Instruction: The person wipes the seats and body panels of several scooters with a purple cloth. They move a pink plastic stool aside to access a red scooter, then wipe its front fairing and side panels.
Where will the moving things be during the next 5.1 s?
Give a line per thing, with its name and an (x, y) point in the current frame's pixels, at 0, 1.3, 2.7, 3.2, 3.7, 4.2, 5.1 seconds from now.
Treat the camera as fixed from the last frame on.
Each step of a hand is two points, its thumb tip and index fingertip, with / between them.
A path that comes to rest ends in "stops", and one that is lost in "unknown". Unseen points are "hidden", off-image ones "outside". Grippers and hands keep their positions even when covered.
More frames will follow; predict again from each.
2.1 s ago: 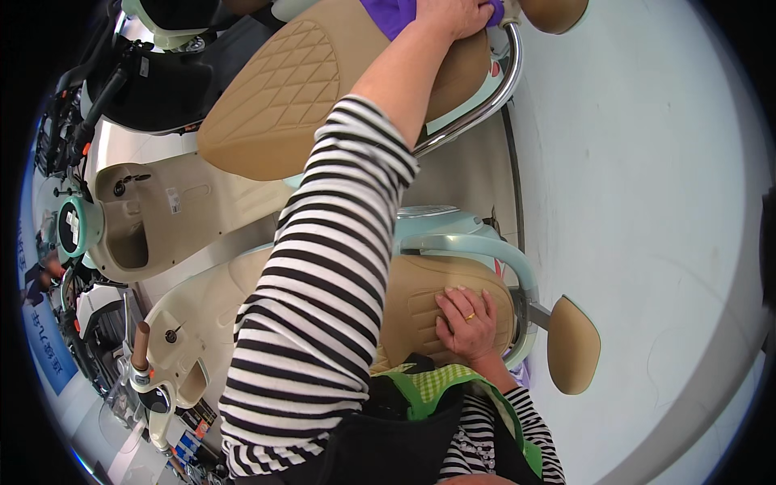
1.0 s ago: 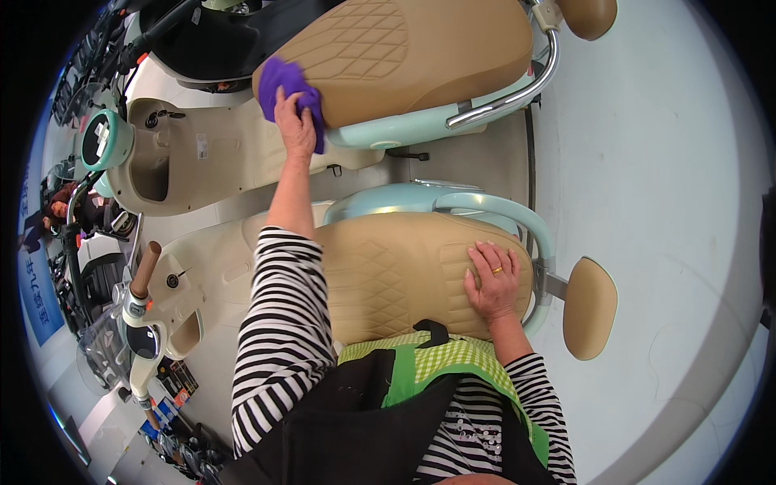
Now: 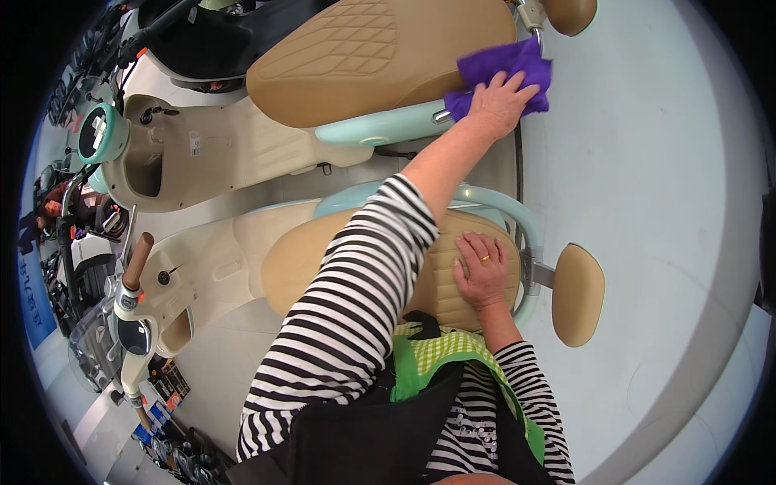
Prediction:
purple cloth: (500, 75) (397, 283) (309, 348) (279, 376) (178, 331) (198, 323) (227, 409)
left hand: (515, 104)/(535, 92) (373, 277)/(355, 258) (318, 353)/(312, 347) (302, 393)/(291, 376) (329, 382)/(326, 375) (356, 369)/(356, 364) (234, 407)/(235, 397)
right hand: (459, 261)/(460, 239) (461, 245)/(461, 224) (432, 249)/(428, 222) (279, 373)/(282, 374) (193, 337)/(177, 329) (196, 315)/(191, 317) (224, 415)/(231, 411)

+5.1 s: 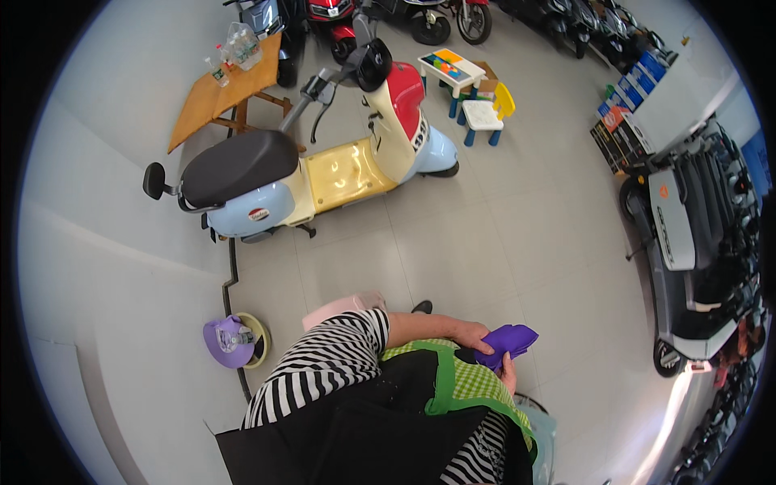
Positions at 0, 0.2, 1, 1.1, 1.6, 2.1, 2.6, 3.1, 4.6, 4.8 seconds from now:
purple cloth: (506, 343) (505, 286) (445, 82) (423, 57) (394, 85) (425, 59) (402, 70) (393, 43) (389, 52) (399, 74)
left hand: (489, 356)/(491, 351) (494, 292)/(496, 290) (423, 82)/(418, 68) (398, 59)/(402, 40) (407, 102)/(410, 89) (413, 58)/(416, 49) (405, 85)/(403, 73) (372, 44)/(374, 32) (397, 58)/(396, 45) (402, 80)/(402, 68)
right hand: (506, 353)/(497, 342) (511, 295)/(501, 283) (494, 166)/(483, 167) (497, 170)/(488, 172) (510, 174)/(506, 176) (497, 157)/(493, 159) (508, 142)/(505, 146) (505, 148)/(505, 154) stops

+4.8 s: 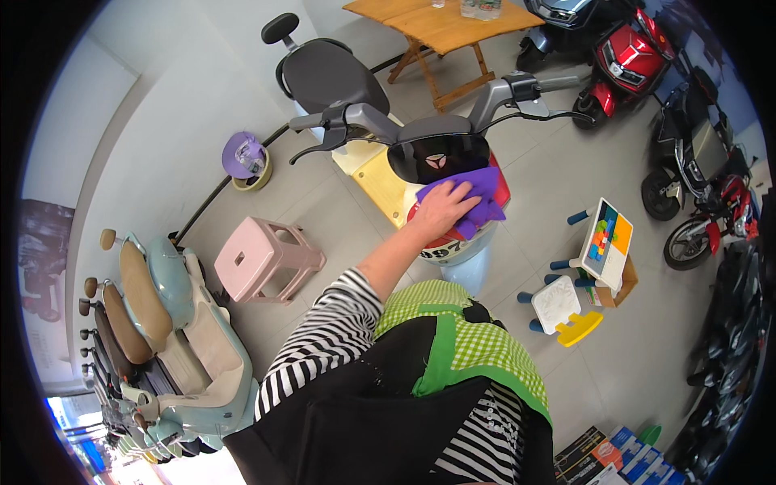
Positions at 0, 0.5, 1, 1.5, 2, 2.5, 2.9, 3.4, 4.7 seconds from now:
purple cloth: (469, 196) (433, 217) (401, 255) (437, 274) (296, 212) (281, 132) (316, 94) (303, 100) (309, 102)
left hand: (461, 205)/(480, 196) (415, 235)/(424, 214) (395, 247)/(395, 238) (428, 276)/(443, 276) (290, 217)/(288, 211) (277, 134)/(279, 128) (294, 89)/(290, 74) (320, 114)/(322, 100) (296, 100)/(309, 91)
right hand: (494, 351)/(491, 352) (491, 354)/(488, 355) (494, 354)/(492, 356) (475, 330)/(474, 333) (442, 286)/(443, 291) (413, 256)/(414, 260) (387, 261)/(389, 265) (355, 282)/(356, 284) (317, 105)/(319, 106)

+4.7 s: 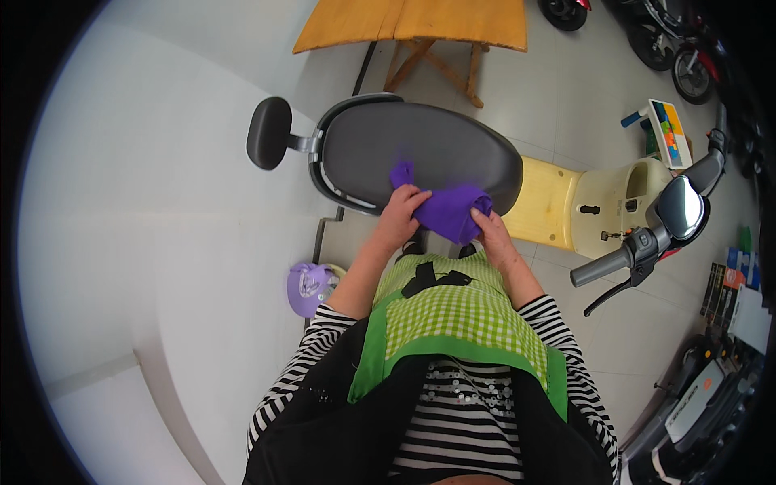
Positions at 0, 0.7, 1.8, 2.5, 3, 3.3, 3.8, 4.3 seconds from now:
purple cloth: (446, 209) (412, 205) (393, 139) (453, 150) (474, 172) (431, 149) (423, 135) (500, 160)
left hand: (413, 215)/(429, 193) (375, 187)/(384, 176) (381, 208)/(373, 181) (378, 210)/(372, 182) (382, 213)/(373, 181) (381, 215)/(375, 181) (380, 220)/(371, 182) (380, 222)/(370, 181)
right hand: (473, 209)/(462, 204) (457, 198)/(449, 191) (374, 169)/(378, 144) (447, 147)/(458, 126) (453, 205)/(464, 182) (409, 195)/(414, 169) (426, 127)/(433, 112) (517, 152)/(520, 153)

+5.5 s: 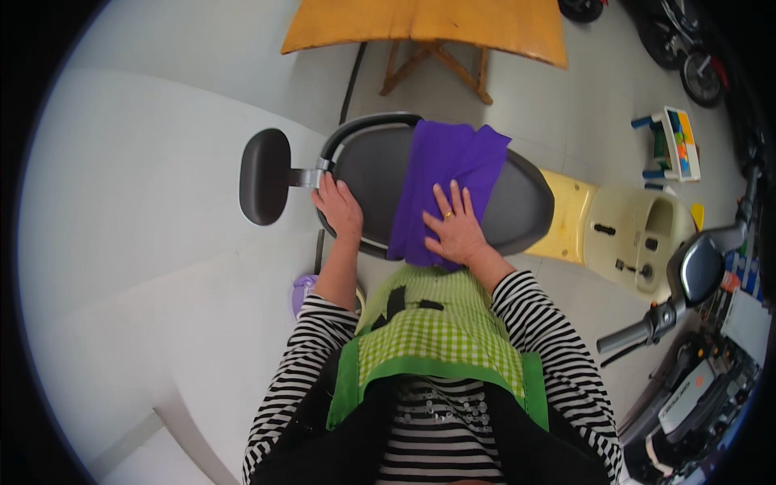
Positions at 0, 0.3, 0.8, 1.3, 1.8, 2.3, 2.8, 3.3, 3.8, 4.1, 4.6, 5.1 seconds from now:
purple cloth: (449, 182) (404, 175) (370, 141) (412, 127) (501, 168) (433, 170) (522, 166) (498, 248) (460, 224) (470, 217) (473, 240) (412, 189)
left hand: (338, 184)/(327, 174) (340, 191)/(333, 180) (344, 197)/(336, 189) (345, 195)/(333, 184) (341, 190)/(330, 180) (333, 184)/(323, 175) (330, 184)/(319, 175) (330, 181)/(319, 172) (405, 205)/(397, 191) (449, 213)/(452, 210) (464, 259)/(475, 237) (385, 157)/(364, 134)
right hand: (427, 239)/(425, 212) (395, 221)/(380, 194) (337, 160)/(333, 150) (424, 114)/(425, 109) (505, 174)/(513, 158) (424, 202)/(419, 172) (538, 169)/(541, 171) (501, 247)/(494, 252) (464, 231)/(456, 228) (468, 232)/(464, 224) (466, 253)/(471, 211) (502, 216)/(515, 185)

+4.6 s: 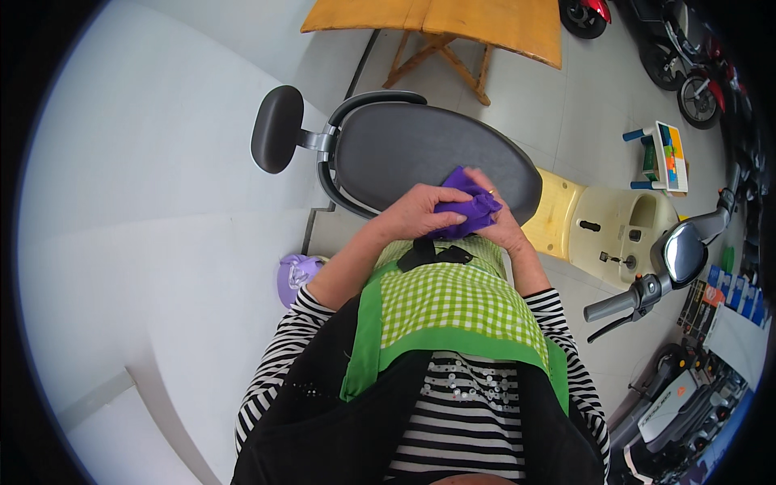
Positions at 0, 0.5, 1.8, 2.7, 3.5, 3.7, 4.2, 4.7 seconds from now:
purple cloth: (466, 204) (410, 159) (359, 170) (436, 131) (358, 143) (352, 160) (412, 179) (284, 120)
left hand: (457, 216)/(468, 198) (389, 128)/(372, 105) (355, 168)/(340, 153) (460, 120)/(457, 117) (354, 134)/(345, 126) (354, 163)/(342, 154) (426, 220)/(430, 207) (271, 134)/(249, 122)
right hand: (458, 219)/(464, 180) (493, 193)/(507, 165) (490, 199)/(498, 172) unknown

